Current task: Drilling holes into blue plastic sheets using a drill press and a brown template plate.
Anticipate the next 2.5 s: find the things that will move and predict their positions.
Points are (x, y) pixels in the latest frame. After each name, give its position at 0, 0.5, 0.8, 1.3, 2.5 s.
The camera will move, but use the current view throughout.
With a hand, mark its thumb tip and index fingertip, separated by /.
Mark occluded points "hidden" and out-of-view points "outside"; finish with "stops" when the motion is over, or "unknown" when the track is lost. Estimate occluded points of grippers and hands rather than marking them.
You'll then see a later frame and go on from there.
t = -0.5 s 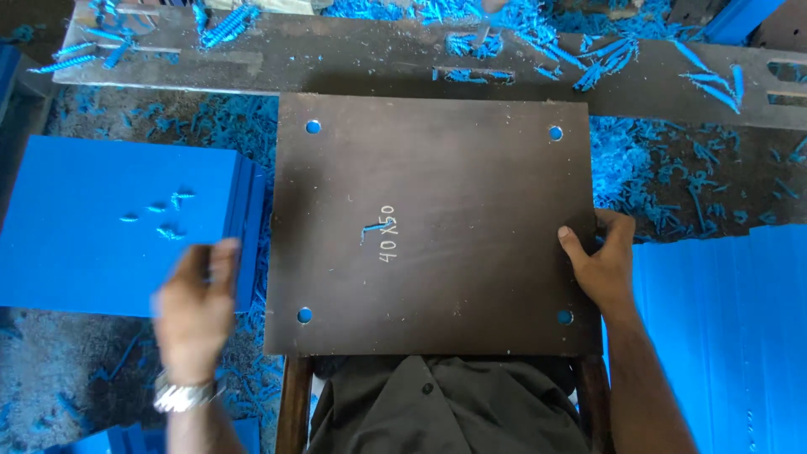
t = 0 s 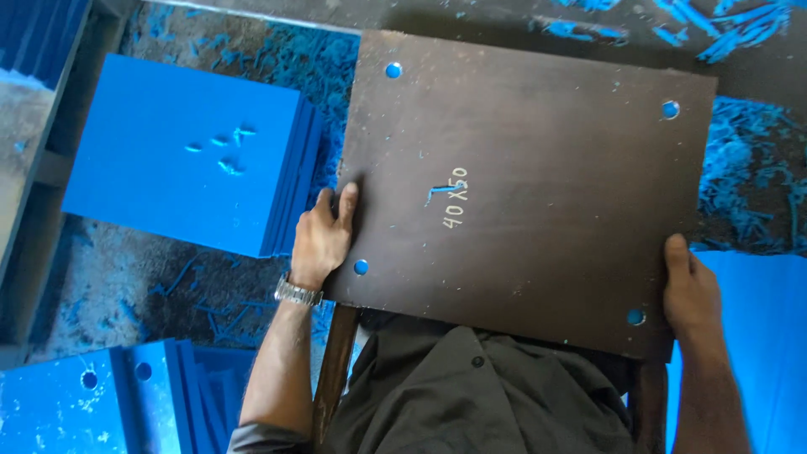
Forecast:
brown template plate marked 40x50: (517, 195) (512, 197) (511, 203) (514, 197) (490, 192)
left hand: (348, 190)/(333, 205) (350, 196)/(336, 215) (354, 206)/(339, 221) (351, 197)/(330, 210) (338, 192)/(329, 213)
right hand: (671, 242)/(662, 251) (673, 238)/(660, 254) (671, 249)/(658, 255) (675, 244)/(652, 247) (672, 228)/(651, 232)

